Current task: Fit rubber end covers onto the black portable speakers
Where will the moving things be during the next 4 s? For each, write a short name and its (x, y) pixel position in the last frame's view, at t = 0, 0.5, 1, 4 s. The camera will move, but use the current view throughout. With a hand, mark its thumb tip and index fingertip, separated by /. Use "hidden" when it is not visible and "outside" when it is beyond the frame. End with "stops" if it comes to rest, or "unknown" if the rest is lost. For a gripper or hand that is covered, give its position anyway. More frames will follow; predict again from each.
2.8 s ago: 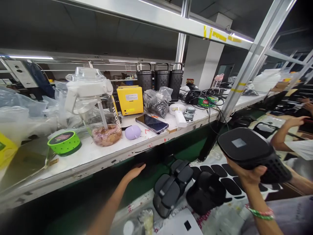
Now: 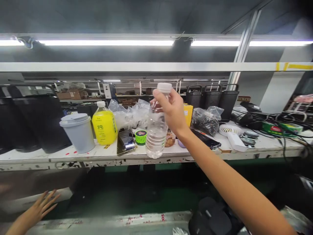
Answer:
clear plastic water bottle: (157, 124) (146, 127) (150, 128) (150, 128)
left hand: (49, 206)/(63, 202) (37, 210)/(53, 206) (43, 208)/(57, 206) outside
right hand: (153, 91)/(156, 92) (135, 103)/(141, 94) (134, 113)/(144, 90) outside

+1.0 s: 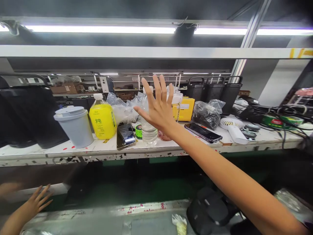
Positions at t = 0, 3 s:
left hand: (44, 202)/(59, 199) outside
right hand: (135, 105)/(145, 80) outside

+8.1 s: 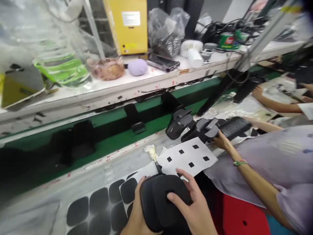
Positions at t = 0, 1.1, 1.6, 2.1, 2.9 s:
black portable speaker: (157, 202) (150, 200) (150, 201) (148, 201) (143, 201)
black rubber end cover with square hole: (170, 201) (154, 199) (154, 200) (157, 200) (166, 199)
left hand: (161, 215)/(141, 176) (143, 213)/(142, 178) (142, 208)/(142, 178) (143, 218)/(143, 178) (134, 208)/(142, 179)
right hand: (168, 189)/(175, 171) (154, 181)/(165, 195) (155, 181)/(164, 195) (157, 182)/(168, 196) (166, 178)/(177, 192)

